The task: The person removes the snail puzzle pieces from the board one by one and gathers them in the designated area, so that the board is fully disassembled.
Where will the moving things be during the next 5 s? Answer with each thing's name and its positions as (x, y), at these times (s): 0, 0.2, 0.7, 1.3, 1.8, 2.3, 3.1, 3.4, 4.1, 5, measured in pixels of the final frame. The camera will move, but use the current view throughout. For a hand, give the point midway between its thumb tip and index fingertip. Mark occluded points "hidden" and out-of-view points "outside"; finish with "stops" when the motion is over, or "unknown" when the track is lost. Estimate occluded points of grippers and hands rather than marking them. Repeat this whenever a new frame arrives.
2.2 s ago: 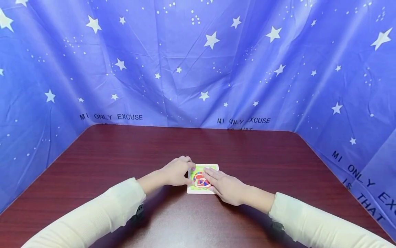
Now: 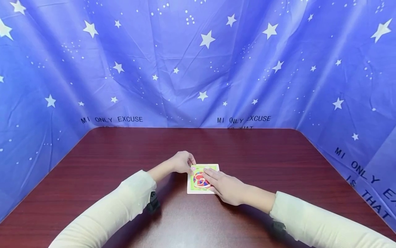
green and pink corner puzzle piece: (194, 169) (194, 168) (195, 168) (194, 168) (192, 168) (175, 164) (154, 159) (152, 157) (149, 158) (149, 158)
left hand: (196, 172) (196, 169) (197, 168) (196, 166) (193, 164) (176, 160) (155, 156) (154, 154) (150, 155) (148, 155)

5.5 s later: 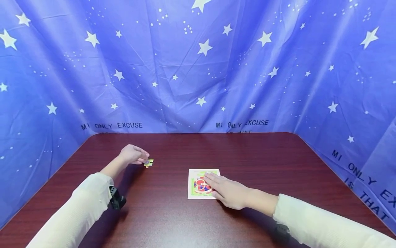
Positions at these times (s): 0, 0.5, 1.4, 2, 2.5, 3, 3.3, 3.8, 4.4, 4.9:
green edge puzzle piece: (203, 174) (203, 174) (203, 174) (203, 174) (203, 174) (204, 174) (204, 173) (203, 170) (188, 169) (175, 167)
left hand: (150, 157) (175, 161) (204, 174) (202, 174) (202, 175) (204, 175) (204, 174) (202, 171) (187, 168) (174, 166)

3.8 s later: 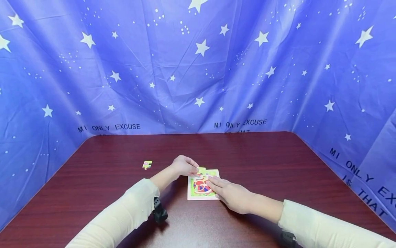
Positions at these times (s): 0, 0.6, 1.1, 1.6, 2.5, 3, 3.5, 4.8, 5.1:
green edge puzzle piece: (202, 171) (187, 169) (174, 168) (163, 165) stops
left hand: (202, 171) (186, 169) (172, 167) (162, 163) (159, 162) stops

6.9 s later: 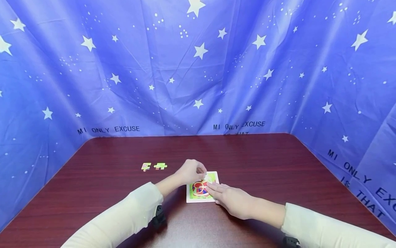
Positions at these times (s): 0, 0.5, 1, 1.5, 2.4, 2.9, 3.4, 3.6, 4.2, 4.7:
green corner puzzle piece: (211, 177) (211, 177) (212, 177) (211, 176) (213, 175) (207, 169) (192, 163) (184, 162) (177, 165) (176, 165)
left hand: (208, 176) (210, 176) (210, 176) (211, 174) (213, 173) (207, 167) (192, 160) (184, 159) (176, 163) (175, 163)

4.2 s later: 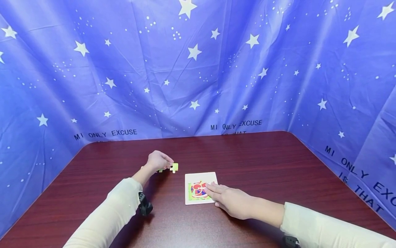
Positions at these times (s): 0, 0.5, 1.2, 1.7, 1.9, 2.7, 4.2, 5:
left hand: (174, 165) (172, 164) (173, 165) (174, 165) (174, 164) (189, 179) (192, 185) (194, 184)

